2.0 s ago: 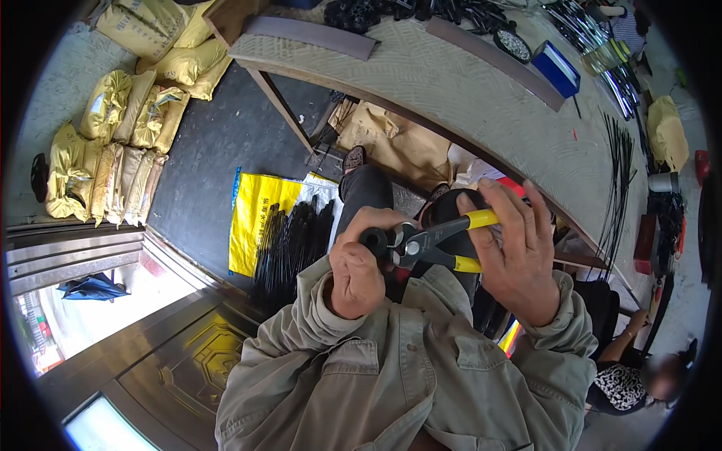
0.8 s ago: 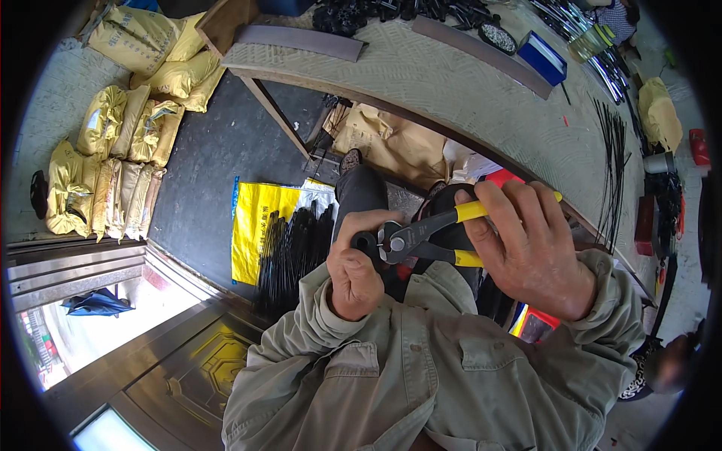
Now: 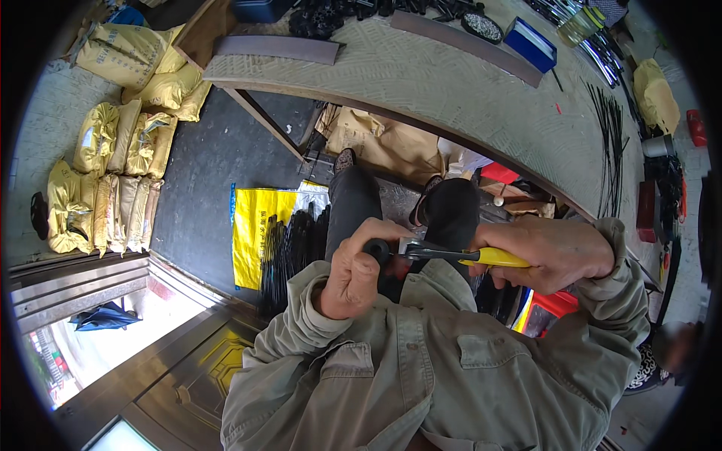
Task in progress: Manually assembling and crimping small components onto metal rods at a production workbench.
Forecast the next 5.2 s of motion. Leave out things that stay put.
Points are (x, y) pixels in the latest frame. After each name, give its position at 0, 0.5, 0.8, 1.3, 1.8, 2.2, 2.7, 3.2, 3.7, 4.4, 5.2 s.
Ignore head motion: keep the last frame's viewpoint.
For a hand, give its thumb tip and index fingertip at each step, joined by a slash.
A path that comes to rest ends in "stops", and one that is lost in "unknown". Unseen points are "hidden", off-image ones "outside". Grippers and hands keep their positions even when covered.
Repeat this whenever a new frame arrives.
yellow-handled pliers: (457, 255) (525, 117) (542, 114) (535, 112) stops
black rib assembly with plastic hub: (377, 251) (166, 299) (198, 235) hidden hidden hidden hidden hidden hidden hidden hidden
bundle of black metal ribs: (610, 147) (612, 147) (613, 147) (614, 147) (615, 152) (642, 159) (690, 155) (654, 83) (619, 60) (571, 34) (595, 53)
left hand: (361, 267)/(410, 235) (91, 385)/(67, 319) (191, 245)/(176, 214) (344, 195)/(361, 173) (266, 388)/(303, 333) outside/(318, 434) outside (644, 175)/(629, 128) (558, 16)/(568, 34) outside (558, 12)/(555, 21)
right hand: (499, 277)/(476, 258) (535, 131)/(535, 113) (553, 134)/(556, 120) (602, 173)/(625, 171) (613, 184)/(616, 185) (635, 178)/(636, 181) unknown

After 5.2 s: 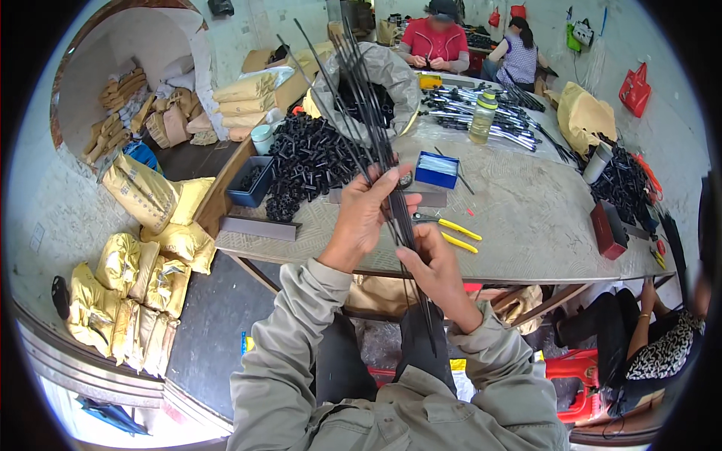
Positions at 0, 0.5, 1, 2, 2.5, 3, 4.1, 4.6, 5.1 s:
bundle of black metal ribs: (394, 192) (393, 197) (387, 186) (358, 192) (400, 232) (384, 243) (370, 241) (374, 237) (372, 234)
left hand: (386, 168)/(400, 167) (385, 173)/(405, 171) (392, 178)/(402, 165) (377, 187)/(379, 167) (374, 247)/(372, 219) (379, 199)/(383, 194) (371, 285)/(381, 241) (368, 271)/(382, 237) (366, 268)/(382, 240)
right hand: (398, 252)/(406, 246) (388, 243)/(388, 243) (396, 230)/(395, 231) (531, 238)/(536, 234) (406, 256)/(392, 261) (388, 280)/(371, 280) (375, 299)/(376, 286) (435, 161)/(436, 162) (446, 160)/(445, 157)

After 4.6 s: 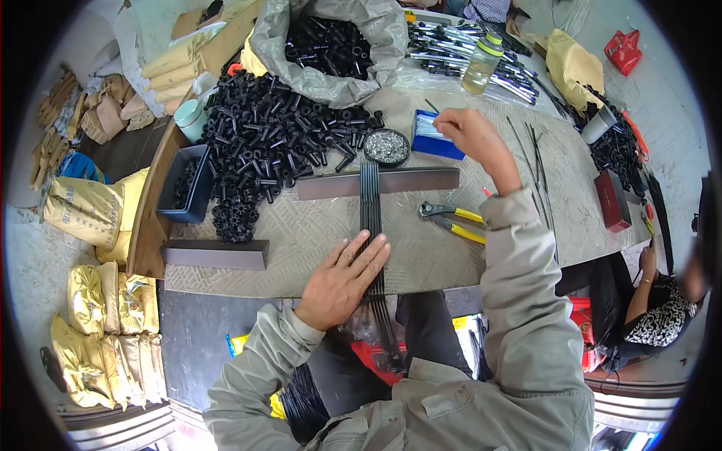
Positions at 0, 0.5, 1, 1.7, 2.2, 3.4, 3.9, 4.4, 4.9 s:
bundle of black metal ribs: (372, 248) (370, 244) (364, 248) (359, 251) (362, 257) stops
single black metal rib: hidden hidden hidden hidden hidden (559, 385) outside (292, 312) (279, 309)
left hand: (370, 291)/(383, 246) (367, 289)/(384, 251) (355, 276)/(372, 249) (347, 280)/(363, 254) (352, 278)/(362, 243) (352, 335)/(318, 272) (179, 437)/(183, 425) (298, 333)/(297, 334) (285, 329)/(271, 319)
right hand: (441, 128)/(441, 129) (447, 121)/(445, 118) (402, 170)/(390, 169) (399, 164)/(390, 164) (404, 179)/(398, 172) (522, 403)/(547, 382) outside/(226, 446) (395, 389)/(387, 377) (405, 371)/(398, 362)

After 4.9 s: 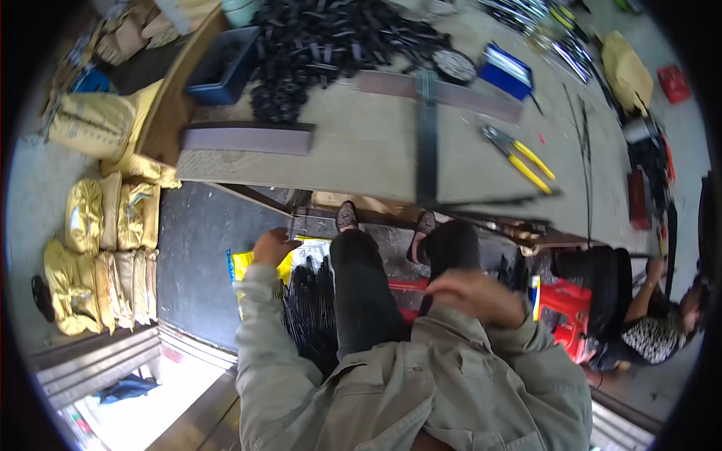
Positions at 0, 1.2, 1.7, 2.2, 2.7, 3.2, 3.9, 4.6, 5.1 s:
bundle of black metal ribs: (426, 163) (418, 145) (420, 151) (420, 151) (415, 159) (415, 163) (424, 154) (427, 150) (423, 158)
single black metal rib: (583, 158) (611, 125) (517, 104) (417, 180) (420, 197) (448, 190) (445, 133) hidden hidden
left hand: (298, 243)/(284, 231) (415, 212)/(438, 152) (421, 215)/(436, 145) (423, 222)/(431, 145) (420, 217)/(433, 151) (427, 212)/(439, 144) (415, 197)/(446, 154) (417, 202)/(441, 157) (411, 188)/(434, 152)
right hand: (440, 302)/(433, 290) (624, 127)/(621, 125) (540, 45)/(530, 48) (424, 235)/(429, 231) (417, 231)/(424, 224) (467, 239)/(468, 223) (469, 55)/(460, 46) (499, 67)/(496, 64) (477, 94)/(460, 83)

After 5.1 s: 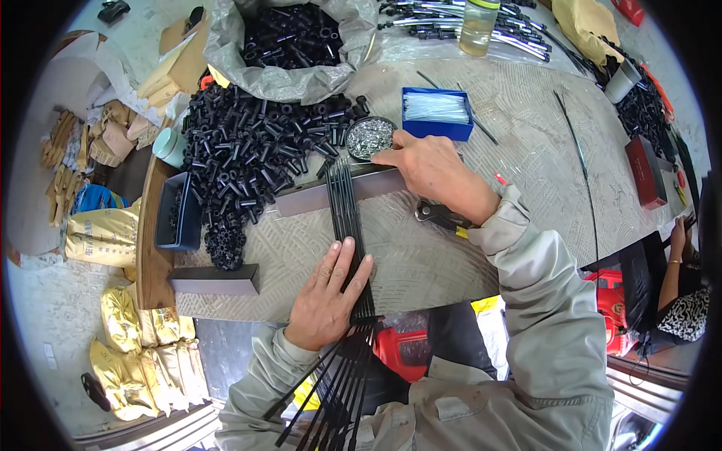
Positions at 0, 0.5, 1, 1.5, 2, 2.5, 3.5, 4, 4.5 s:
left hand: (354, 297)/(366, 257) (358, 299)/(363, 260) (378, 321)/(368, 260) (343, 299)/(369, 260) (349, 299)/(368, 259) (360, 298)/(369, 256) (386, 330)/(368, 271) unknown
right hand: (404, 163)/(381, 159) (392, 166)/(375, 160) (387, 161)/(378, 157) (376, 157)/(369, 153) (372, 157)/(364, 149) (437, 105)/(438, 103) (392, 161)/(383, 162) (383, 163)/(375, 165) (366, 165)/(365, 165)

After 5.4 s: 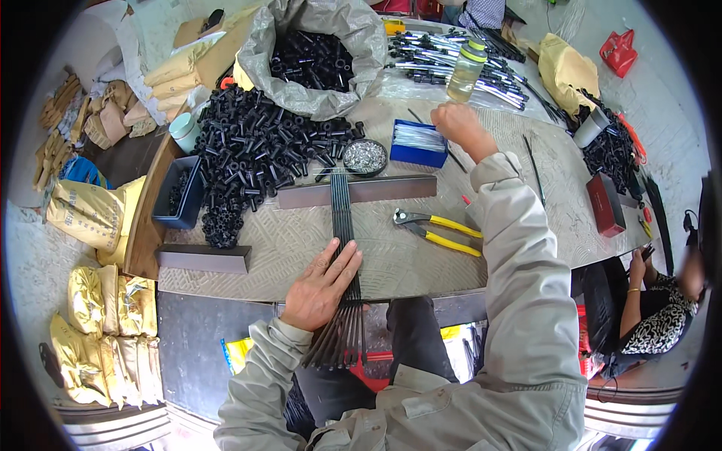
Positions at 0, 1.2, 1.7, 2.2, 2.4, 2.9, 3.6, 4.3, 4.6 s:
bundle of black metal ribs: (346, 254) (348, 329) (345, 282) (353, 314) (356, 310) (363, 309) (350, 315) (431, 379) (406, 375)
thin silver wire: hidden hidden (375, 303) (393, 300) (381, 301) (379, 301) hidden hidden hidden
left hand: (363, 303)/(359, 254) (367, 324)/(380, 273) (353, 302)/(363, 281) (365, 314)/(380, 282) (366, 309)/(383, 279) (369, 308)/(384, 280) (383, 342)/(383, 299) (385, 325)/(383, 305) (329, 344)/(299, 317)
right hand: (440, 118)/(443, 121) (447, 318)/(433, 317) (425, 318)/(416, 315) (438, 301)/(416, 304) (433, 295)/(408, 297) (433, 305)/(412, 305) (414, 331)/(397, 332) outside (534, 437)/(541, 423)

